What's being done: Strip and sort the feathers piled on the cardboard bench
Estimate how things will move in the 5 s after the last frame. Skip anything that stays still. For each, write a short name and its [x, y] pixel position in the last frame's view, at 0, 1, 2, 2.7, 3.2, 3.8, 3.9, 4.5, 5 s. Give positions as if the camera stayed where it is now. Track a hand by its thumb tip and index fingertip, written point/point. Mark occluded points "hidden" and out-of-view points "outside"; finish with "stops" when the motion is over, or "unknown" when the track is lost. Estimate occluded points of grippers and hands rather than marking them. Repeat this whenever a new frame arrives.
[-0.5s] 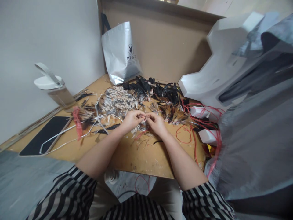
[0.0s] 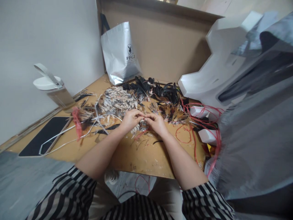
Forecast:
left hand: [143, 117]/[144, 117] [142, 115]/[142, 116] [145, 116]/[143, 115] [146, 116]/[144, 113] [143, 115]/[142, 118] [147, 119]/[146, 118] [147, 119]/[146, 118] [148, 120]/[146, 119] [149, 123]/[147, 122]
right hand: [145, 119]/[143, 117] [154, 116]/[153, 116] [150, 114]/[150, 113] [147, 116]/[146, 116] [145, 116]/[146, 118] [150, 115]/[151, 118] [151, 115]/[151, 118] [149, 116]/[150, 119] [149, 117]/[151, 120]

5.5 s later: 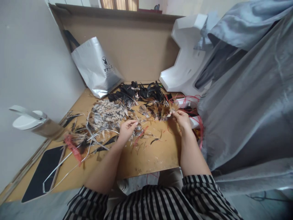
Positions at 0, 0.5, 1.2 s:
small bunch of brown feathers: [172, 109] [158, 112] hidden
right hand: [172, 111]/[174, 116] [159, 115]/[161, 118] [156, 114]/[155, 113]

